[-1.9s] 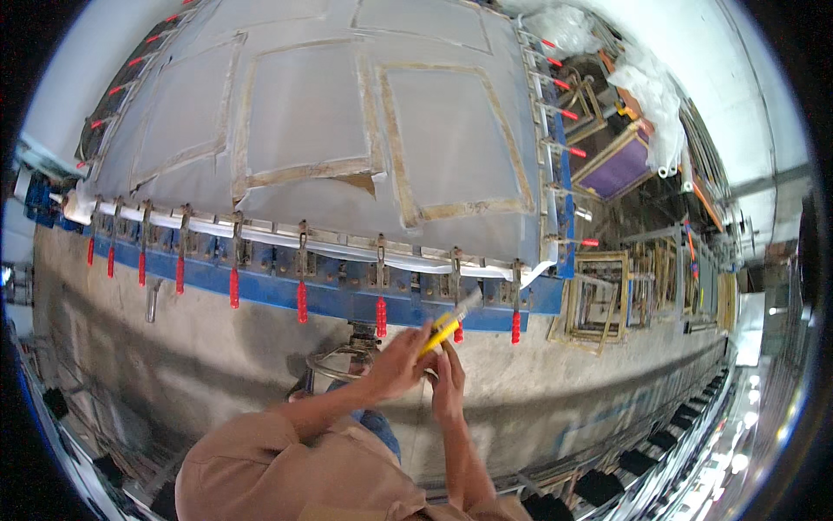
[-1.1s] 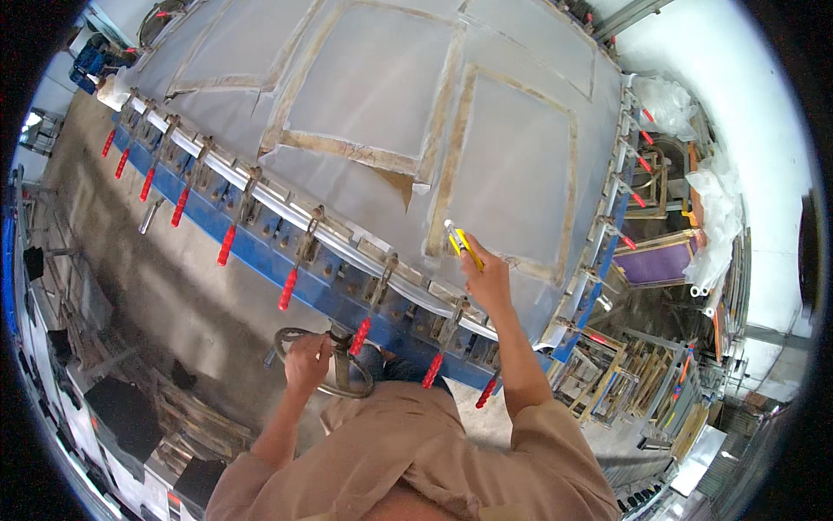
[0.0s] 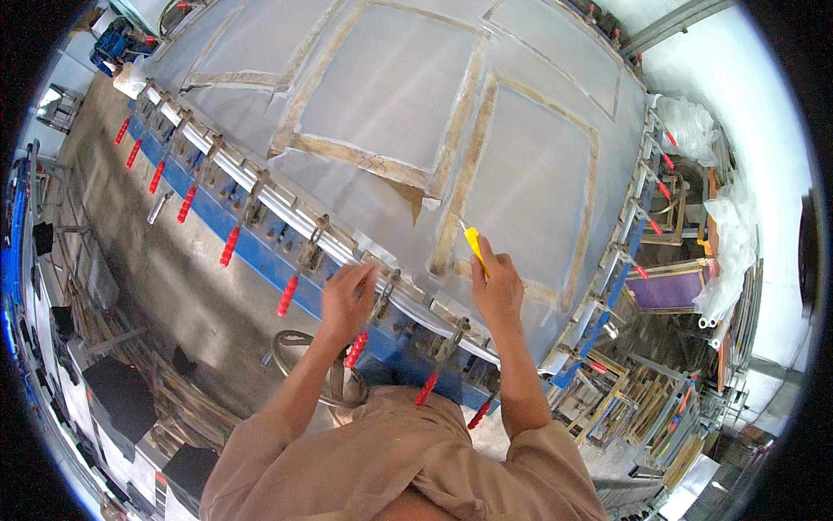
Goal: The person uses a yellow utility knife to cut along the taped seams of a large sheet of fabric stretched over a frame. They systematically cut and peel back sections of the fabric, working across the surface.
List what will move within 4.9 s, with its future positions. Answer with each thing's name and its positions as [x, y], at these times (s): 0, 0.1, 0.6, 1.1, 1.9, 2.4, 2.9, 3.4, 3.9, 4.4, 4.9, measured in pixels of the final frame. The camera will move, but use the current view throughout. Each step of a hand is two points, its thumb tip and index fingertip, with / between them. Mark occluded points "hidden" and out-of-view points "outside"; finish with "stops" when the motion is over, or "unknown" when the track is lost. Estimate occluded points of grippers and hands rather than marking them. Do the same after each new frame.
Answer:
yellow utility knife: [474, 242] [471, 251] [480, 233] [476, 196] [473, 187] [470, 195] [481, 220] [465, 266] [462, 255] [460, 230] [466, 231]
left hand: [370, 277]/[369, 271] [403, 234]/[400, 230] [426, 223]/[416, 224] [427, 219]/[420, 221] stops
right hand: [473, 262]/[482, 238] [476, 268]/[479, 245] [480, 249]/[485, 229] [480, 203]/[481, 188] [474, 188]/[476, 188] [474, 195]/[471, 194] [483, 220]/[481, 206] [469, 281]/[466, 262] [472, 275]/[454, 255] [470, 253]/[453, 231] [477, 248]/[459, 231]

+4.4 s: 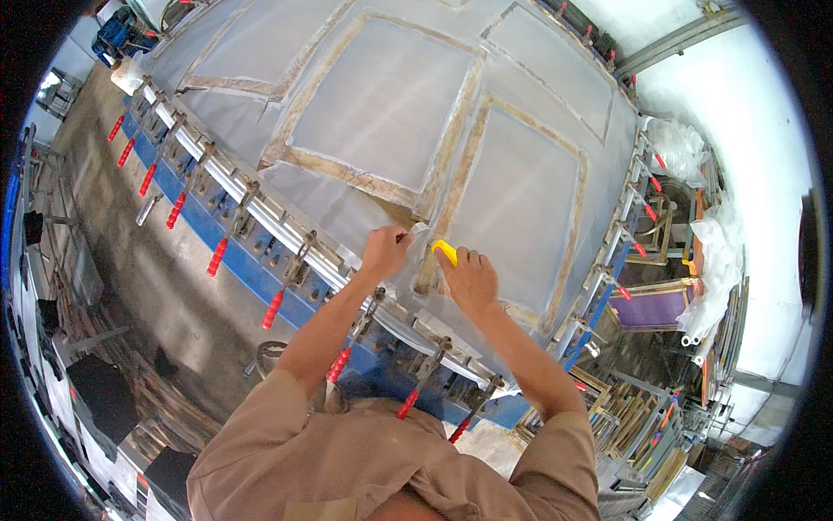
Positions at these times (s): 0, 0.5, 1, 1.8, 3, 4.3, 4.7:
yellow utility knife: [446, 251] [452, 253] [459, 243] [475, 197] [394, 291] [400, 313] [407, 305]
left hand: [412, 236]/[404, 241] [411, 236]/[405, 239] [417, 244]/[408, 244] [407, 238]/[402, 239] [379, 299]/[390, 283] [394, 330]/[394, 302] [402, 319]/[400, 294]
right hand: [455, 274]/[439, 252] [462, 270]/[445, 253] [469, 259]/[453, 243] [482, 209]/[469, 198] [394, 377]/[395, 363] [414, 386]/[412, 374] [439, 435]/[442, 426]

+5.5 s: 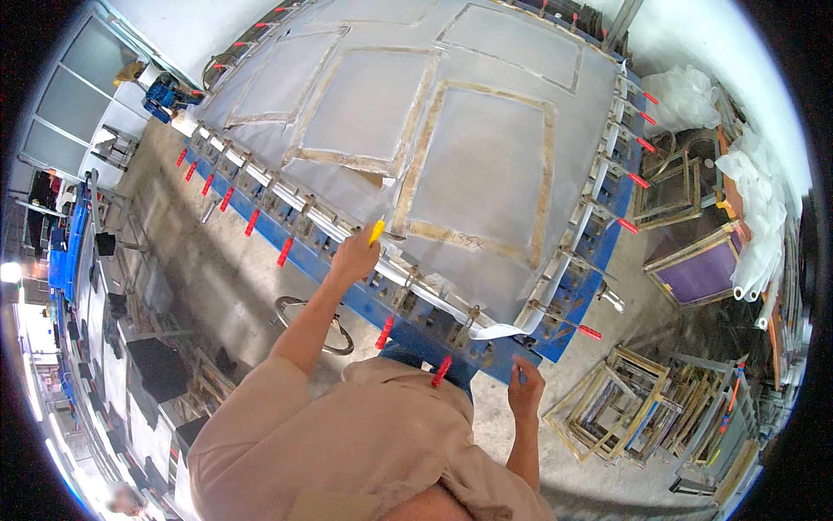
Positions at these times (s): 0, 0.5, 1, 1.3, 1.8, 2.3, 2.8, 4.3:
yellow utility knife: [376, 233] [393, 225] [393, 228] [381, 227] [453, 245] [402, 228] [407, 231] [511, 276]
left hand: [376, 243]/[373, 227] [392, 237]/[386, 226] [400, 228]/[394, 229] [385, 236]/[379, 236] [444, 250]/[451, 240] [394, 233]/[404, 224] [397, 236]/[407, 227] [512, 293]/[504, 282]
right hand: [513, 365]/[514, 356] [473, 334]/[471, 323] [497, 343]/[497, 333] [495, 356]/[495, 348] [508, 363]/[510, 354] [501, 374]/[502, 367] [507, 375]/[509, 368] [603, 428]/[604, 422]

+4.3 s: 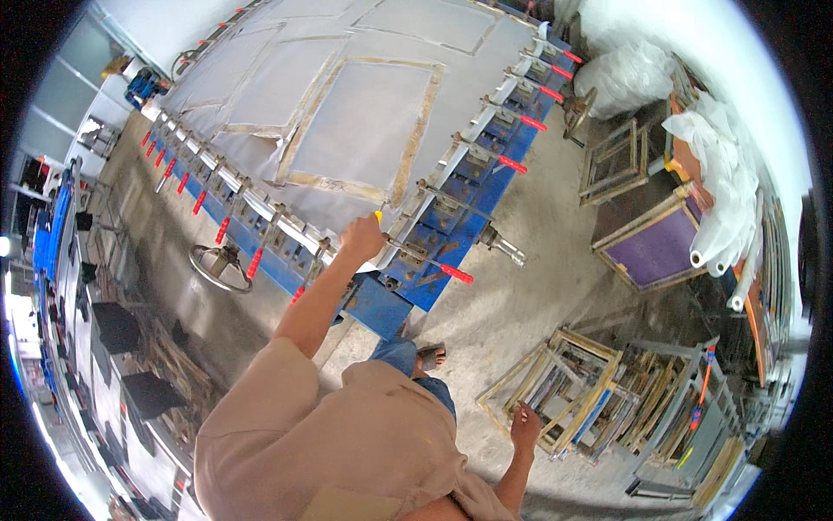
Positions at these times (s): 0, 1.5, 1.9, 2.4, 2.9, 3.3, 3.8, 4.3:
yellow utility knife: [376, 219] [387, 182] [387, 187] [395, 195] [375, 199] [365, 221] stops
left hand: [375, 234]/[371, 225] [385, 293]/[377, 284] [378, 309]/[372, 303] [377, 303]/[371, 297] [384, 218]/[376, 213] [357, 230]/[361, 217] [354, 226]/[372, 212] [353, 221]/[363, 211]
right hand: [515, 407]/[517, 400] [390, 182]/[383, 175] [397, 187]/[389, 181] [398, 190]/[400, 189] [391, 218]/[384, 193] [442, 257]/[433, 250] [466, 276]/[460, 269] [483, 273]/[478, 266]

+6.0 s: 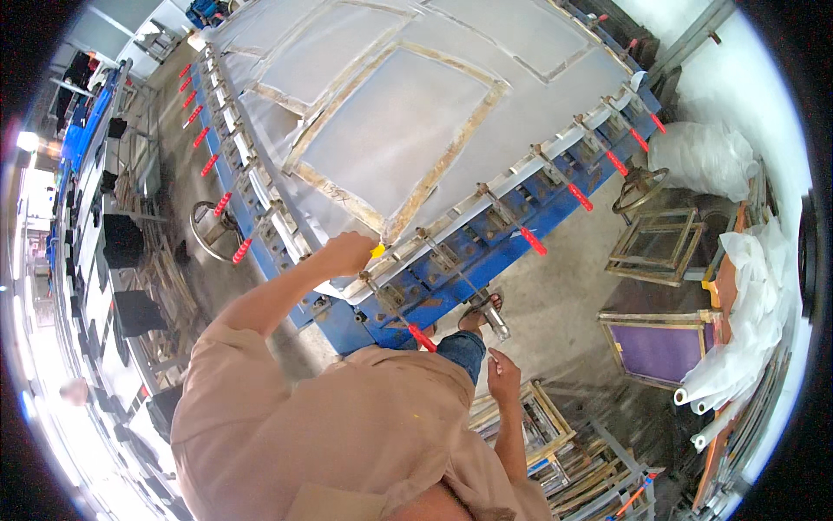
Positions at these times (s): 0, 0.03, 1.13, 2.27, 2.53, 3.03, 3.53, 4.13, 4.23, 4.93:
yellow utility knife: [377, 250] [377, 250] [613, 246] [427, 17] [424, 19] [420, 22] [432, 12] [424, 31] [421, 32] [417, 35]
left hand: [362, 258]/[367, 256] [361, 260]/[367, 256] [615, 276]/[609, 243] [523, 211]/[508, 199] [527, 217]/[514, 205] [533, 239]/[525, 230] [538, 236]/[532, 232] [531, 230]/[526, 224] [531, 228]/[525, 222] [529, 222]/[520, 210]
right hand: [490, 358]/[490, 349] [491, 359]/[490, 350] [610, 250]/[596, 246] [435, 18]/[423, 15] [431, 19]/[421, 17] [429, 20]/[418, 19] [436, 10]/[427, 9] [431, 32]/[421, 27] [428, 32]/[418, 28] [424, 37]/[417, 32]

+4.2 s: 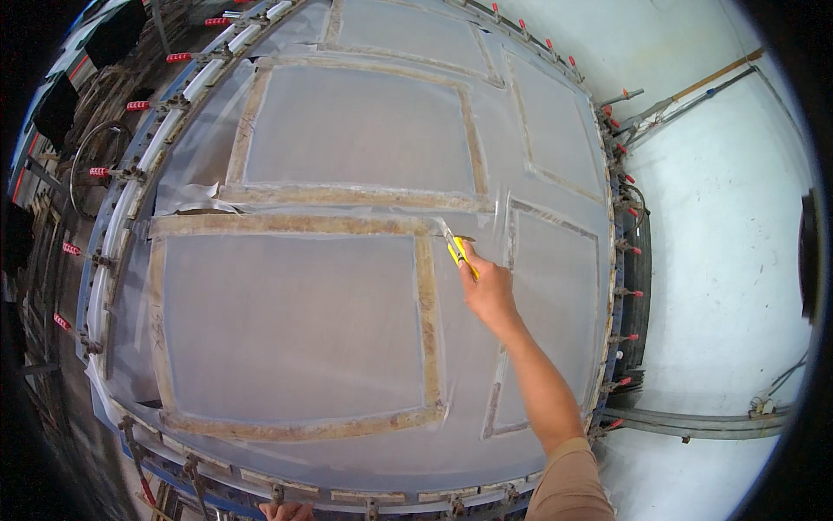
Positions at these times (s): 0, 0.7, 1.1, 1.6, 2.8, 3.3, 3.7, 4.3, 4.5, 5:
yellow utility knife: [459, 251] [451, 248] [473, 257] [435, 240] [510, 264] [463, 299] [451, 265] [363, 289] [398, 270] [413, 259]
left hand: [308, 517]/[306, 511] [309, 516]/[308, 507] [310, 514]/[311, 507] [311, 515]/[311, 508] [302, 513]/[309, 506] [302, 508]/[308, 503] [303, 509]/[308, 505] [371, 311]/[368, 289] [394, 280]/[388, 273] [406, 270]/[404, 256]
right hand: [464, 264]/[464, 241] [452, 263]/[458, 243] [473, 271]/[475, 246] [448, 260]/[442, 237] [512, 282]/[512, 253] [461, 309]/[471, 287] [450, 280]/[463, 256] [435, 303]/[428, 290] [442, 238]/[445, 240] [437, 242]/[437, 242]

